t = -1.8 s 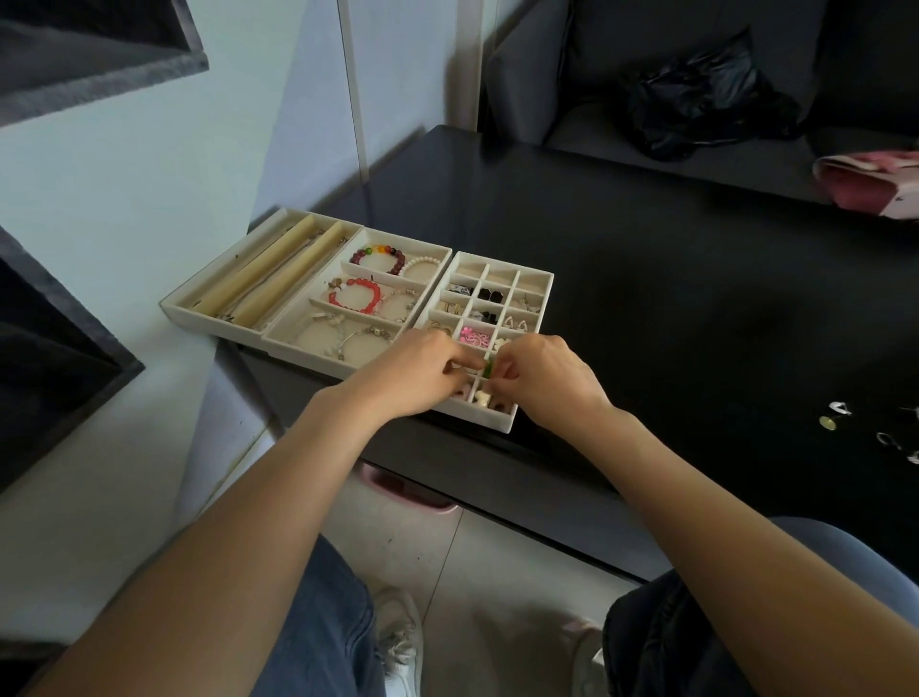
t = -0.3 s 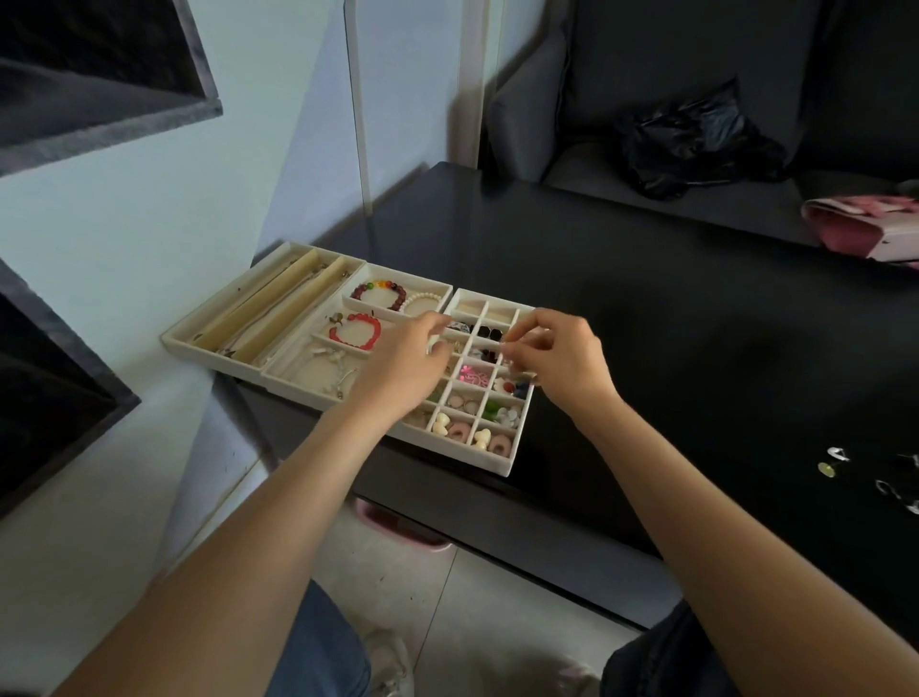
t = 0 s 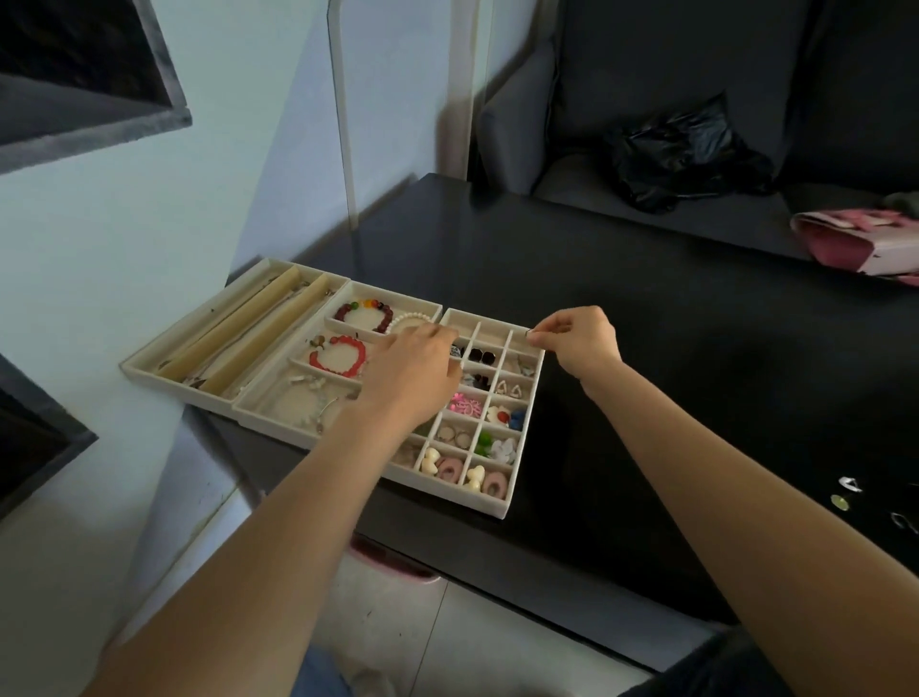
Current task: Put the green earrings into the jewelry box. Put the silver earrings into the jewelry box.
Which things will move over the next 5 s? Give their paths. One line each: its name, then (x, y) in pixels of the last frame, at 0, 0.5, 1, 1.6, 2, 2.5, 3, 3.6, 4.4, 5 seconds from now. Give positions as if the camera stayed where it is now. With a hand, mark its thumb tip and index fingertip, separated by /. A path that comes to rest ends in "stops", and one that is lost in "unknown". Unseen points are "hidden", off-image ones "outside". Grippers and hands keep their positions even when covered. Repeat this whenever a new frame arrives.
thin silver hoop earring: (528, 339) (519, 347) (526, 342) (525, 345) (524, 345) (525, 346) (525, 346) (542, 350) (569, 356) (569, 356)
round gold earring: (840, 503) (840, 503) (840, 503) (840, 503) (840, 503) (840, 503) (840, 503) (840, 503) (815, 474) (797, 452)
small shiny stud earring: hidden hidden hidden hidden hidden hidden hidden outside outside (851, 480)
left hand: (457, 357)/(459, 320) (447, 358)/(448, 326) (448, 360)/(448, 334) (449, 363)/(448, 337) (451, 364)/(451, 336) (451, 361)/(452, 334) (451, 361)/(452, 331) (592, 365)/(596, 341) (852, 515)/(866, 486) (801, 439)/(809, 438)
right hand: (529, 333)/(529, 332) (524, 338)/(547, 325) (545, 332)/(538, 328) (544, 344)/(531, 331) (545, 348)/(524, 330) (542, 345)/(524, 337) (544, 352)/(521, 335) (660, 368)/(642, 335) (916, 535)/(905, 496) (864, 477)/(850, 463)

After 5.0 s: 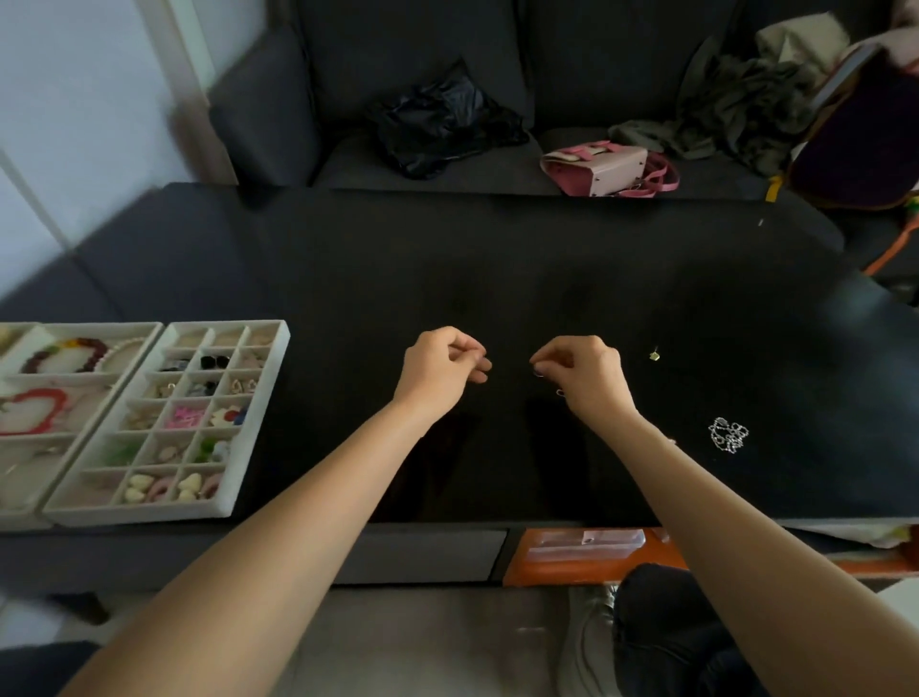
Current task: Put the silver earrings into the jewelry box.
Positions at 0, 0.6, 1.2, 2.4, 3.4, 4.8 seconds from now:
round gold earring: (481, 359) (279, 338) hidden hidden hidden hidden
small shiny stud earring: (536, 366) (291, 336) (212, 341) (222, 335) (215, 341) (181, 351)
left hand: (478, 347)/(486, 344) (281, 334)/(285, 338) (114, 342)/(132, 341) (99, 375)/(129, 340) (114, 378)/(137, 344) (112, 386)/(146, 346)
right hand: (540, 361)/(531, 354) (296, 328)/(282, 319) (212, 324)/(210, 325) (218, 330)/(224, 327) (218, 329)/(213, 331) (182, 345)/(168, 337)

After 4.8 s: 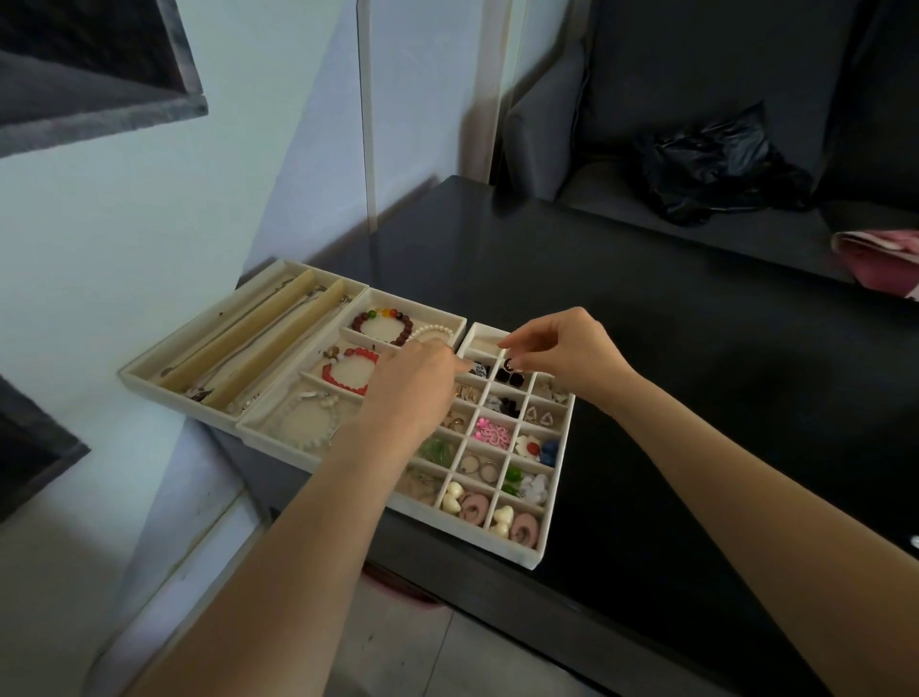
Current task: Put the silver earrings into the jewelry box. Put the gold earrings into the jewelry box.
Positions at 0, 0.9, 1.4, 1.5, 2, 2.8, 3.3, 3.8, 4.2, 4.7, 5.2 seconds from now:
curved silver earring: (915, 542) (915, 542) (915, 542) (915, 542) (915, 542) hidden hidden (879, 493) hidden hidden hidden
thin silver hoop earring: hidden hidden hidden hidden outside outside outside (900, 493) (720, 413) (555, 372) (570, 346)
round pearl stud earring: hidden hidden hidden hidden outside outside outside outside (772, 452) (596, 398) (603, 361)
left hand: (446, 378)/(476, 347) (446, 382)/(469, 357) (440, 381)/(471, 350) (446, 382)/(472, 352) (534, 367)/(553, 326) outside outside outside (729, 417)/(730, 415) (562, 365)/(548, 351) (502, 333)/(510, 319)
right hand: (511, 359)/(501, 346) (502, 368)/(501, 357) (515, 361)/(508, 357) (509, 366)/(503, 363) (600, 368)/(591, 352) outside outside outside (733, 410)/(709, 418) (562, 368)/(544, 380) (578, 333)/(562, 343)

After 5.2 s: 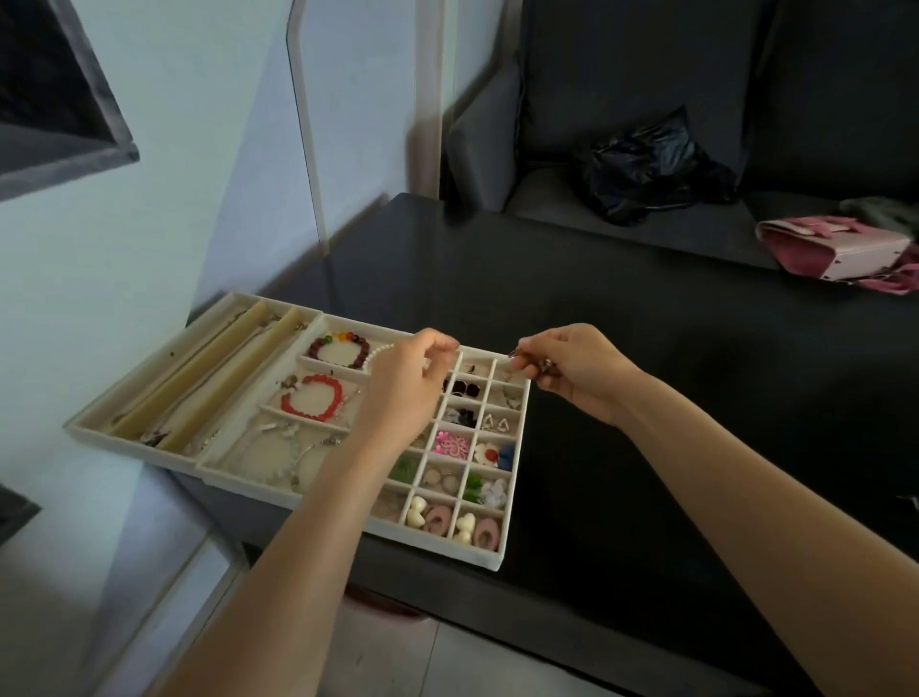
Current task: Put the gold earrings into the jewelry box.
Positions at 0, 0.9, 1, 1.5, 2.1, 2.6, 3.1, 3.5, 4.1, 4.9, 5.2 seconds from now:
thin silver hoop earring: (515, 355) (517, 365) (516, 364) (510, 373) (508, 375) (515, 375) (510, 377) (505, 374) hidden hidden hidden
round pearl stud earring: (546, 366) hidden hidden hidden hidden hidden hidden hidden (498, 370) (443, 354) (423, 353)
left hand: (450, 349)/(457, 335) (433, 370)/(438, 342) (432, 372)/(437, 345) (428, 375)/(433, 350) (429, 376)/(433, 356) (428, 376)/(433, 356) (428, 374)/(433, 356) (432, 373)/(435, 357) (457, 355)/(464, 345) (445, 351)/(450, 345) (430, 353)/(419, 340)
right hand: (521, 342)/(507, 354) (511, 355)/(510, 355) (514, 357)/(511, 354) (514, 361)/(508, 358) (510, 369)/(507, 362) (524, 357)/(519, 366) (516, 380)/(515, 371) (508, 372)/(498, 370) (496, 369)/(477, 341) (440, 360)/(423, 355) (432, 366)/(426, 363)

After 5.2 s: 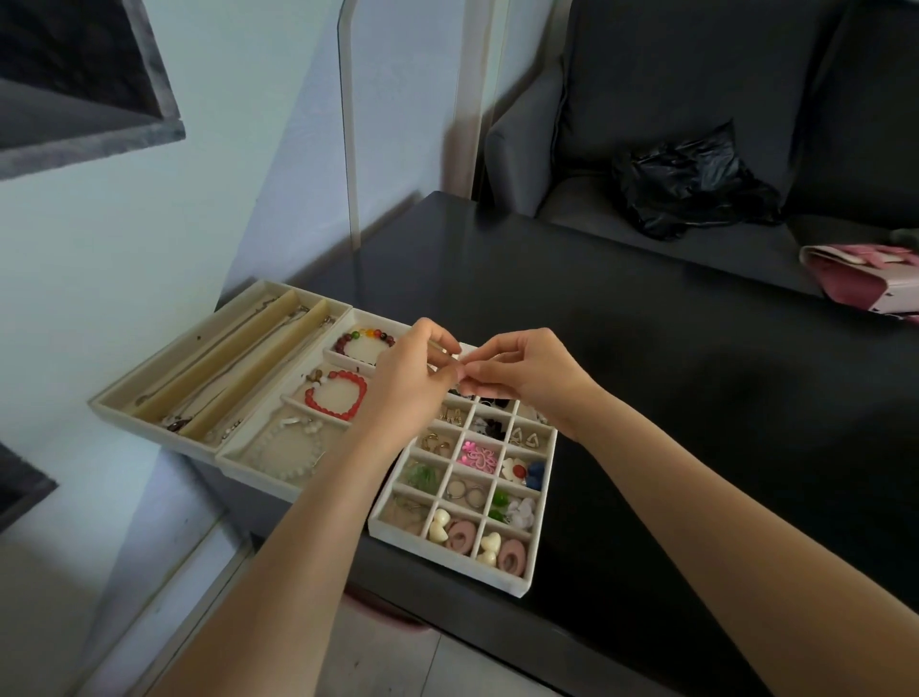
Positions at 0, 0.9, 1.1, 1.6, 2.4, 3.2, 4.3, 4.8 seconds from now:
curved silver earring: hidden hidden hidden hidden (403, 372) (441, 373) (535, 433) (536, 434)
round pearl stud earring: (458, 359) (474, 361) (469, 368) (466, 364) hidden hidden (475, 374) (475, 374)
left hand: (465, 360)/(454, 345) (424, 373)/(439, 353) (419, 384)/(439, 368) (425, 378)/(440, 369) (374, 310)/(422, 325) (406, 303)/(449, 332) (470, 427)/(513, 391) (470, 431)/(516, 394)
right hand: (466, 373)/(460, 370) (479, 344)/(473, 342) (476, 349)/(467, 350) (482, 349)/(474, 351) (475, 346)/(463, 349) (445, 370)/(442, 367) (538, 423)/(535, 423) (541, 421)/(541, 418)

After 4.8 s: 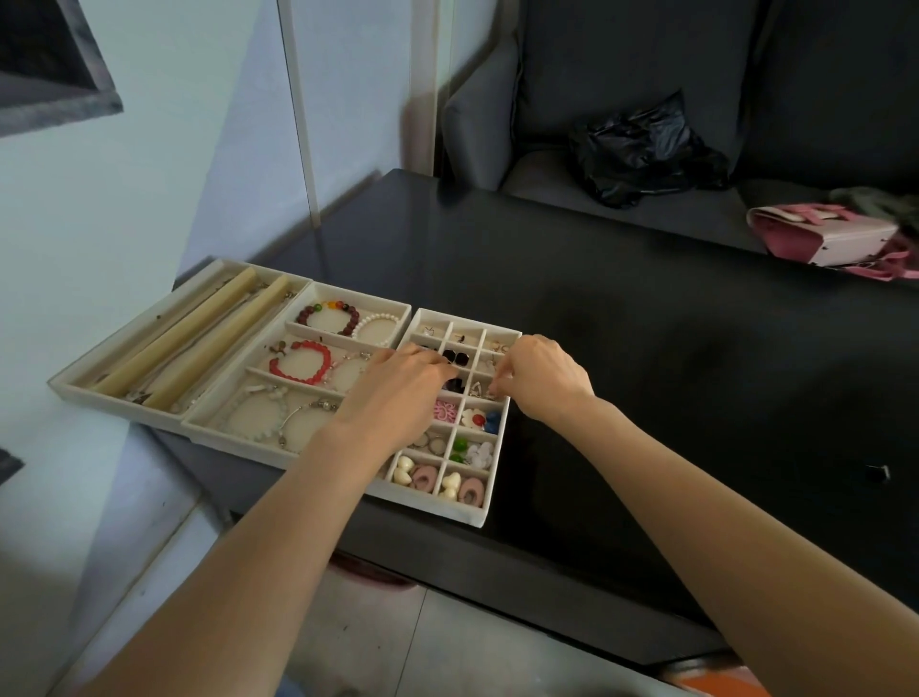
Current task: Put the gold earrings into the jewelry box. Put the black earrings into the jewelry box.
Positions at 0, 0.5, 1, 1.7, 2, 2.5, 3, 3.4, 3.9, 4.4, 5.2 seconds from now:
black stud earring: (880, 473) (880, 473) (880, 473) (876, 446) (874, 435) (871, 414) (651, 321) (428, 306) (414, 322) (438, 327) (464, 356)
black stud earring: hidden hidden outside outside outside outside (786, 375) (539, 349) (473, 337) hidden hidden
left hand: (430, 385)/(472, 349) (425, 402)/(486, 367) (533, 381)/(550, 346) (909, 514)/(914, 459) (900, 481)/(900, 457) (889, 395)/(880, 397) (644, 317)/(663, 311) (439, 320)/(442, 291) (425, 326)/(419, 312) (415, 334)/(415, 301) (346, 374)/(397, 337)
right hand: (498, 374)/(499, 372) (503, 393)/(490, 381) (630, 386)/(611, 357) outside outside outside/(913, 458) (719, 365)/(693, 351) (522, 323)/(512, 324) (463, 307)/(441, 317) (443, 322)/(439, 317) (467, 352)/(465, 357)

